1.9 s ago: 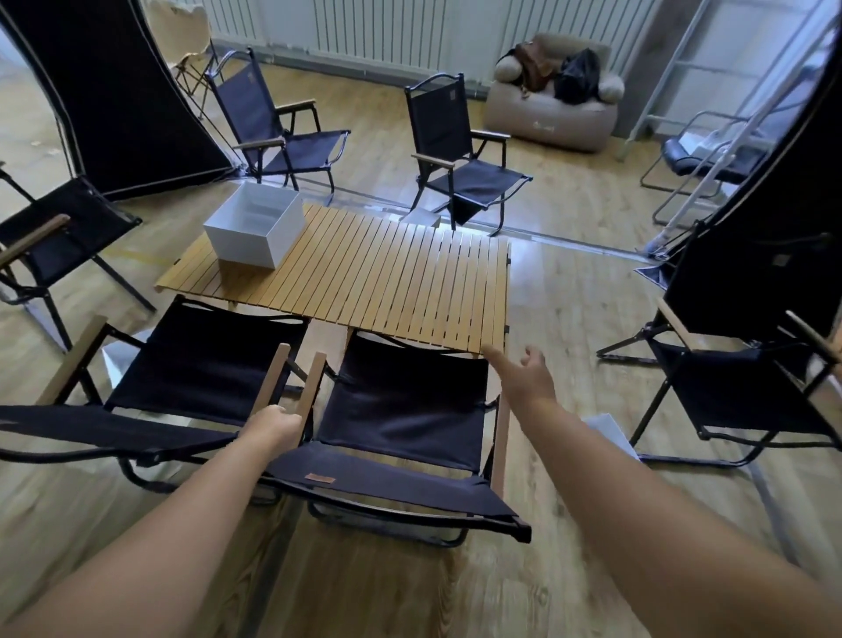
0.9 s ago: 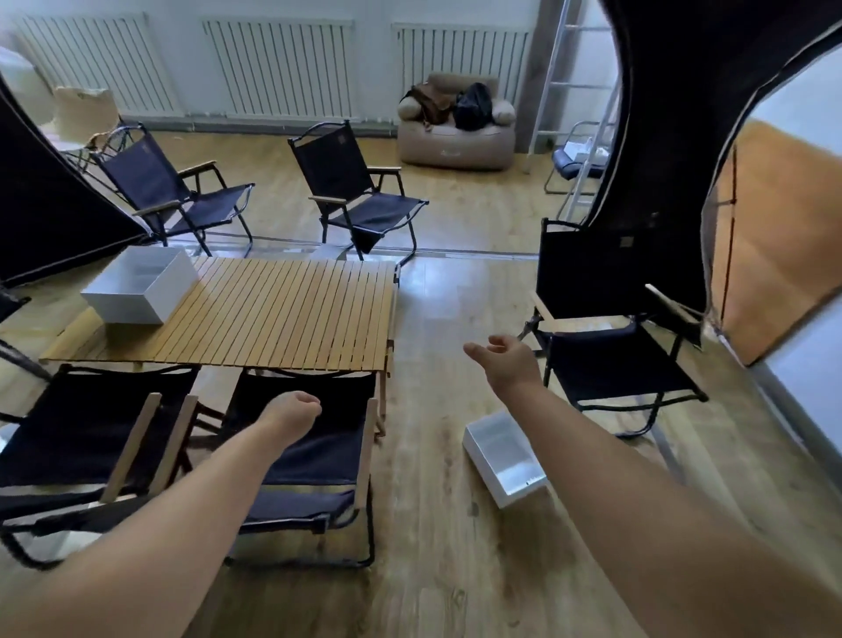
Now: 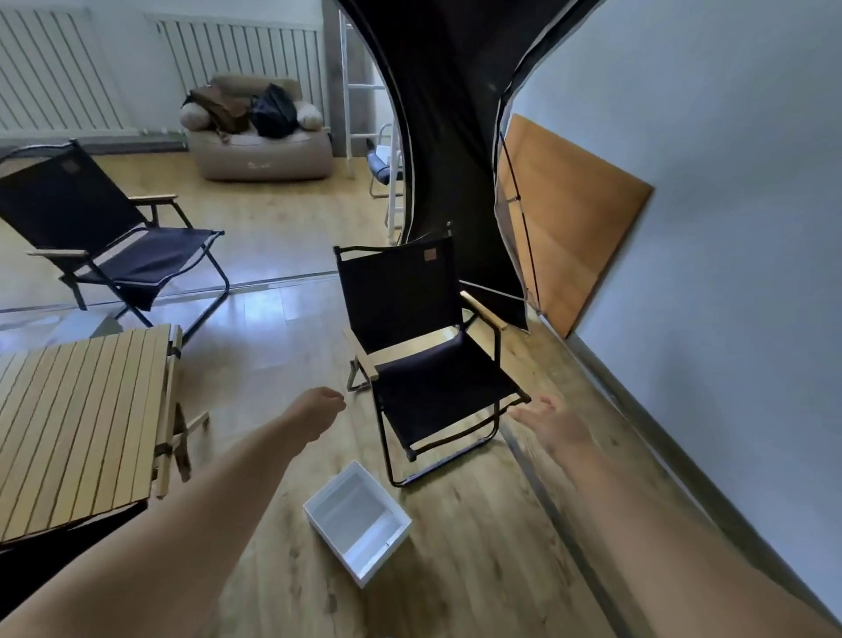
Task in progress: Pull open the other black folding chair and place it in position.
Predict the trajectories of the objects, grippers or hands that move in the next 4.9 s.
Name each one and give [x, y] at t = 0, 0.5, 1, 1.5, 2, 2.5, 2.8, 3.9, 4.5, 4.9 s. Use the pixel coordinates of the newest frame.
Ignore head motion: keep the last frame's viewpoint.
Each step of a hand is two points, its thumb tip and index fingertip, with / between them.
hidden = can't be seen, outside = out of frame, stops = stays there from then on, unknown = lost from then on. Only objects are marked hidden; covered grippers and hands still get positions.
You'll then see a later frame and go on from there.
black folding chair with wooden armrests: [421, 355] [421, 355] [421, 355] [421, 355] [421, 355] [428, 339] [433, 343] [428, 339] [418, 333] [404, 321]
left hand: [340, 405]/[344, 402] [385, 322]/[390, 324] [442, 291]/[443, 293] [434, 264]/[430, 263] [414, 248]/[410, 249] [426, 258]/[422, 260] [445, 257]/[440, 260] [437, 256]/[430, 259] [420, 233]/[407, 235] [422, 237]/[407, 238]
right hand: [508, 407]/[534, 397] [526, 336]/[547, 330] [549, 280]/[555, 274] [506, 240]/[506, 233] [455, 217]/[451, 211] [437, 225]/[428, 218] [442, 230]/[431, 225] [439, 227]/[427, 223] [453, 217]/[450, 222] [469, 226]/[467, 228]

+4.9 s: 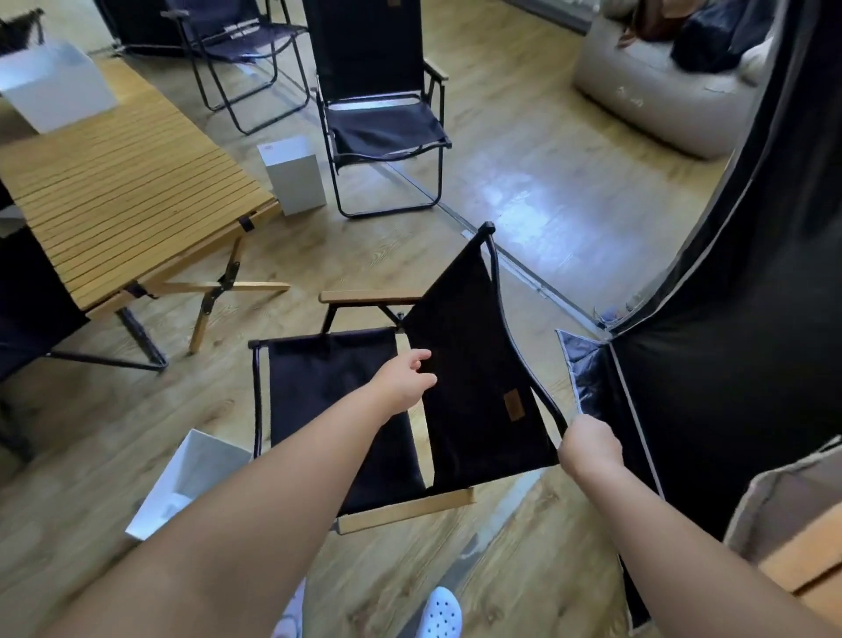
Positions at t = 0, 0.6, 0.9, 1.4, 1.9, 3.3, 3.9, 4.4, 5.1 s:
black folding chair with wooden armrests: [421, 414] [335, 377] [275, 366] [261, 370] [269, 369] [266, 350] [276, 359] [273, 349] [261, 350]
left hand: [430, 374]/[428, 348] [270, 451]/[292, 412] [185, 510]/[212, 460] [160, 498]/[169, 474] [208, 465]/[211, 433] [173, 432]/[185, 400] [151, 452]/[178, 417] [187, 428]/[186, 403] [266, 278]/[260, 282]
right hand: [581, 451]/[572, 448] [351, 482]/[359, 487] [201, 492]/[196, 478] [214, 451]/[220, 443] [319, 367]/[309, 358] [359, 267]/[344, 273] [375, 292]/[365, 291] [374, 258]/[350, 269] [363, 235]/[358, 217]

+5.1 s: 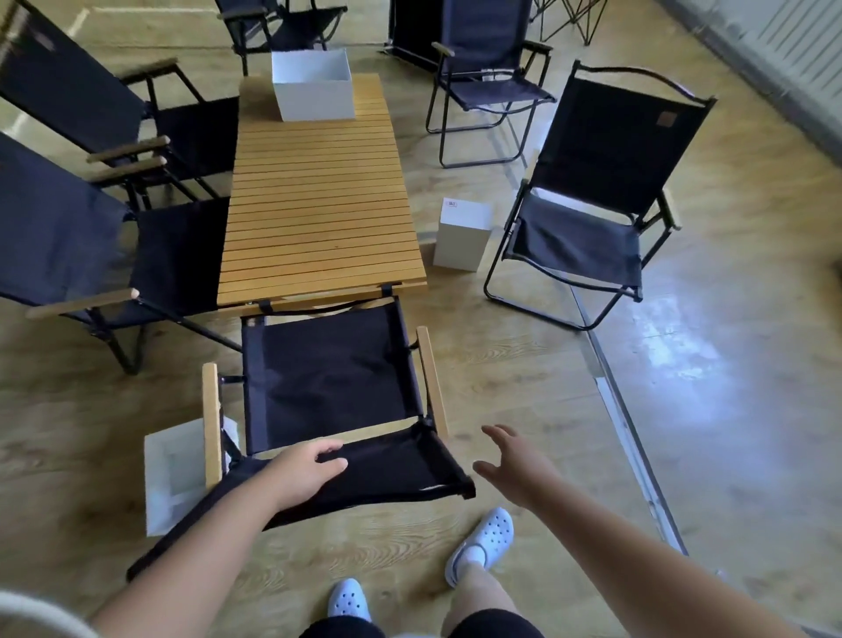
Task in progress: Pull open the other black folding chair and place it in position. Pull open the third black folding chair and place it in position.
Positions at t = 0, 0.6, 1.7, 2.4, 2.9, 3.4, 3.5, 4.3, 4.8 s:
black folding chair with wooden armrests: [329, 421] [482, 251] stops
left hand: [344, 462]/[341, 446] [499, 355]/[495, 353] [629, 216]/[629, 217] [717, 173]/[716, 175] [726, 132]/[729, 129] [721, 93]/[714, 97] [723, 89]/[717, 93] [702, 74]/[700, 77] [697, 84]/[694, 92]
right hand: [474, 462]/[482, 421] [631, 368]/[630, 338] [723, 239]/[714, 226] [800, 182]/[788, 168] [793, 133]/[777, 120] [774, 88]/[755, 78] [770, 78]/[751, 68] [703, 42]/[680, 39] [646, 45]/[629, 48]

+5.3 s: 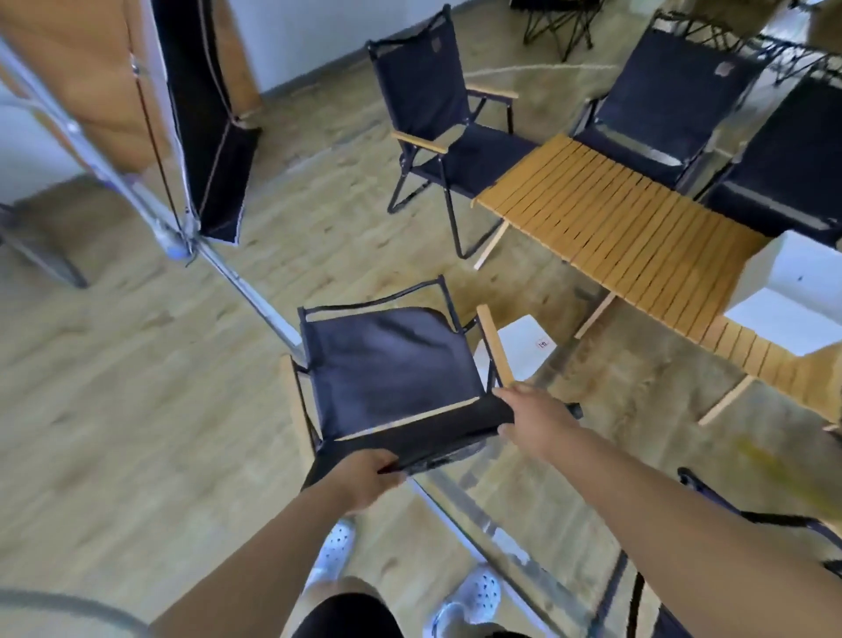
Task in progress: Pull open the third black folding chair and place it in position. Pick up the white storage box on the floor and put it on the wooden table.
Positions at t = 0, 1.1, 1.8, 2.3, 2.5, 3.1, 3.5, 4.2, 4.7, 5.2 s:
black folding chair with loose seat corner: [401, 401] [403, 395] [403, 359] [455, 345] [466, 342] [471, 328] [471, 331] [459, 327] [456, 337] [456, 337]
left hand: [404, 475]/[397, 482] [334, 467]/[370, 449] [311, 363]/[343, 360] [363, 311]/[383, 318] [377, 300]/[398, 305] [384, 259]/[405, 268] [403, 274]/[410, 273] [477, 342]/[483, 331] [593, 386]/[582, 371] [644, 404]/[633, 375]
right hand: [497, 423]/[493, 385] [519, 418]/[509, 417] [490, 371]/[481, 371] [520, 372]/[513, 369] [520, 377]/[512, 374] [509, 353]/[505, 347] [510, 355]/[504, 348] [509, 377]/[501, 358] [642, 421]/[641, 388] [712, 444]/[710, 404]

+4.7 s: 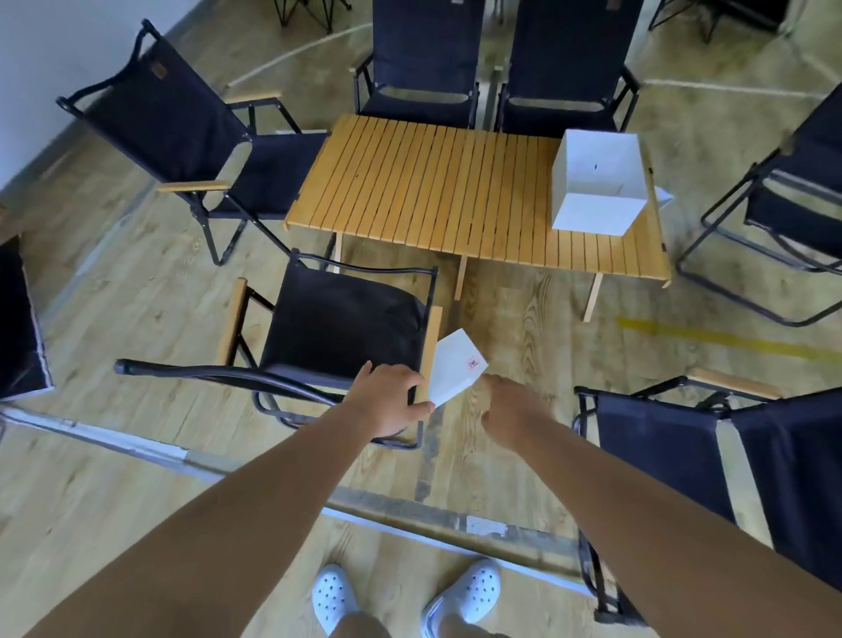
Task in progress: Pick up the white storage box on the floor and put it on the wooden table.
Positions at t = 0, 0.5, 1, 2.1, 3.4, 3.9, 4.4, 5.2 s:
white storage box with red label: [453, 367] [453, 367] [453, 367] [453, 367] [457, 368] [455, 367] [466, 362] [516, 278]
left hand: [434, 401]/[424, 384] [493, 386]/[476, 357] [501, 325]/[480, 304] [486, 365]/[452, 343] [464, 382]/[437, 347] [458, 393]/[442, 345] [464, 387]/[452, 338] [519, 290]/[489, 234]
right hand: [493, 411]/[483, 372] [563, 393]/[549, 350] [558, 324]/[540, 296] [498, 345]/[482, 321] [482, 377]/[450, 343] [480, 380]/[447, 343] [490, 364]/[454, 333] [558, 242]/[518, 205]

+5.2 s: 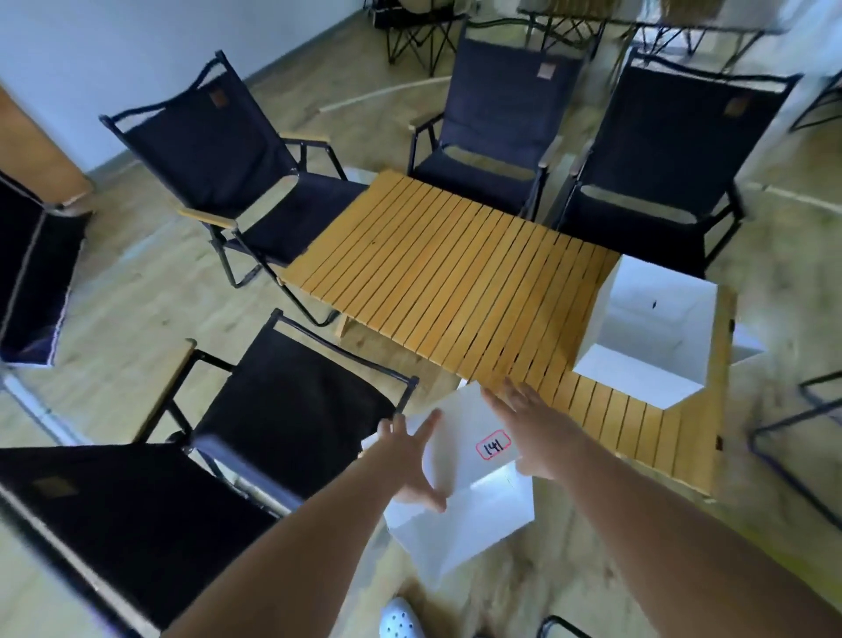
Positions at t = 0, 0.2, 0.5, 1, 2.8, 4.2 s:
white storage box with red label: [454, 480] [457, 440] [489, 412] [544, 338] [545, 237] [559, 271]
left hand: [441, 512]/[437, 405] [449, 472]/[436, 366] [461, 419]/[450, 338] [461, 291]/[480, 267] [479, 252]/[489, 256] [503, 292]/[506, 273]
right hand: [528, 449]/[485, 380] [539, 405]/[512, 353] [544, 355]/[535, 336] [566, 249]/[562, 252] [574, 283]/[573, 287] [606, 310]/[611, 289]

